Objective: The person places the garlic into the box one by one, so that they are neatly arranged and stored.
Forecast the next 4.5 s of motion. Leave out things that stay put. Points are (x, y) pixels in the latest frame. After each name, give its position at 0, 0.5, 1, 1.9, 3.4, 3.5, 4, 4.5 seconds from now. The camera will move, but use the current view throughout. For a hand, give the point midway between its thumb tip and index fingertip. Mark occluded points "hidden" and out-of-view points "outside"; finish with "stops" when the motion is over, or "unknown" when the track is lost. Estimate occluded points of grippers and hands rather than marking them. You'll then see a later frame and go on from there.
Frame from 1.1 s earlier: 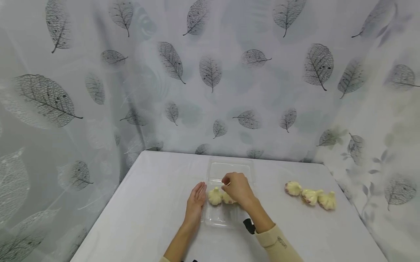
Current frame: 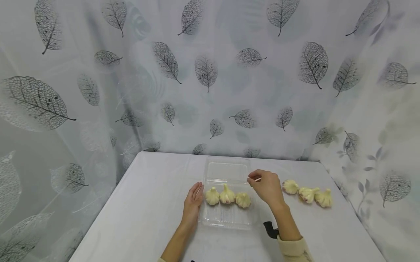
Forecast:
right hand: (250, 178) (268, 175) (285, 176) (295, 183) (302, 185) (303, 184) (301, 183) (297, 182)

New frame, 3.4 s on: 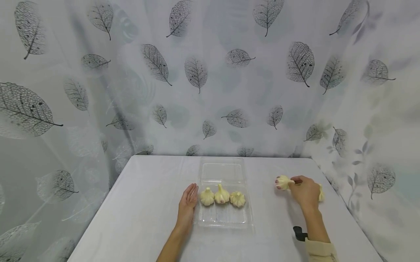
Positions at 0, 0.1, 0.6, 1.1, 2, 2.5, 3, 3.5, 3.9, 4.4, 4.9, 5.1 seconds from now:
white garlic bulb: (283, 183) (283, 182) (281, 181) (277, 179) (264, 186) (255, 191) (246, 196) (242, 200) (240, 202) (239, 205) (239, 209) (239, 212)
right hand: (294, 181) (294, 181) (293, 180) (288, 179) (274, 184) (265, 189) (256, 195) (251, 198) (248, 199) (245, 202) (245, 204) (245, 205)

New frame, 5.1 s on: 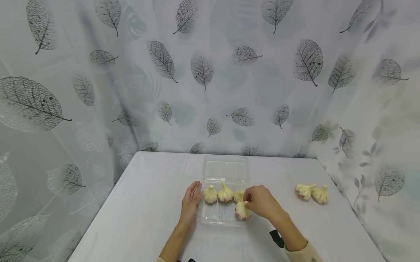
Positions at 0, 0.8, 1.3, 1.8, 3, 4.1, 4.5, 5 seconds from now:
right hand: (249, 205) (249, 209) (249, 210) (254, 203) (290, 186) (315, 186) stops

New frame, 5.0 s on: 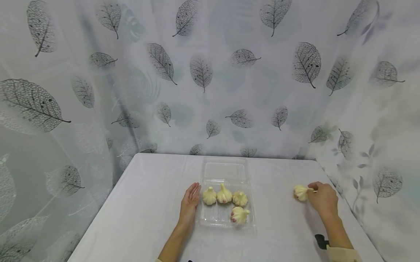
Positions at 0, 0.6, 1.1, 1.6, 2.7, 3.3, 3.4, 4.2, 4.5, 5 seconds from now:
white garlic bulb: (301, 193) (300, 192) (296, 187) (293, 185) (280, 183) (272, 183) (271, 183) (255, 189) (248, 191) (241, 193)
right hand: (312, 189) (310, 189) (306, 185) (304, 183) (292, 181) (283, 180) (282, 180) (265, 183) (256, 185) (247, 188)

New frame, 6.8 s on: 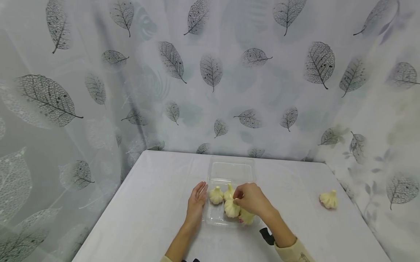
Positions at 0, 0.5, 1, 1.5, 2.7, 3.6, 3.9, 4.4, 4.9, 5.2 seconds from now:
right hand: (237, 202) (235, 207) (234, 207) (236, 205) (267, 194) (297, 193) (306, 192) (319, 189) (329, 189) (333, 189)

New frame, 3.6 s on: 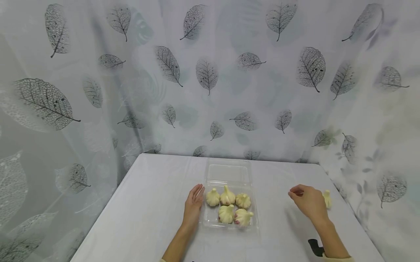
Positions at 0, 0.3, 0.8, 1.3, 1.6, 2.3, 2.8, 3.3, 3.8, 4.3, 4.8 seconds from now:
white garlic bulb: (327, 199) (327, 199) (327, 199) (327, 199) (327, 199) (319, 200) (318, 201) (315, 197) (308, 191) (301, 187) (294, 186)
right hand: (292, 193) (301, 192) (313, 189) (322, 189) (326, 189) (328, 191) (329, 193) (325, 190) (320, 187) (312, 184) (305, 183)

